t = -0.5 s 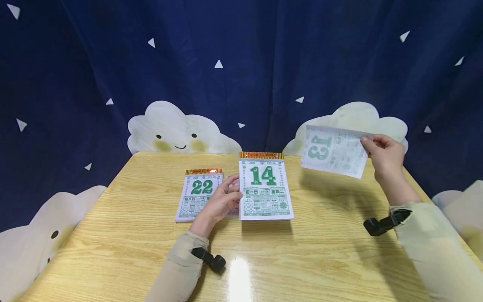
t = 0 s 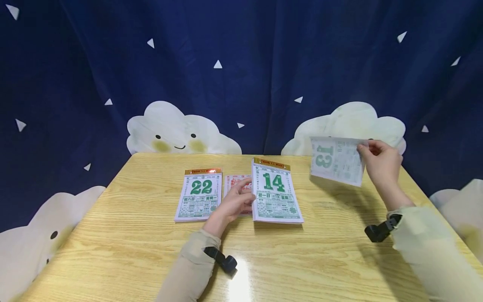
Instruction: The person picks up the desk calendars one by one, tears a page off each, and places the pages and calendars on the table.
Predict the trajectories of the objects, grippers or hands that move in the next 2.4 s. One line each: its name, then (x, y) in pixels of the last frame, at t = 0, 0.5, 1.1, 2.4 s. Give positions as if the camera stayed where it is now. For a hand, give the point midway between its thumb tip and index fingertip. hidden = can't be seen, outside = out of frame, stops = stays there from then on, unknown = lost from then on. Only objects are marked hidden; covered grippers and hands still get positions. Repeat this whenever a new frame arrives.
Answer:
tear-off calendar showing green 14: (275, 191) (282, 193) (286, 193) (288, 192)
calendar page with green 13: (337, 160) (348, 156) (328, 176) (331, 188)
left hand: (258, 188) (266, 188) (269, 188) (269, 191)
right hand: (364, 144) (364, 145) (336, 179) (325, 208)

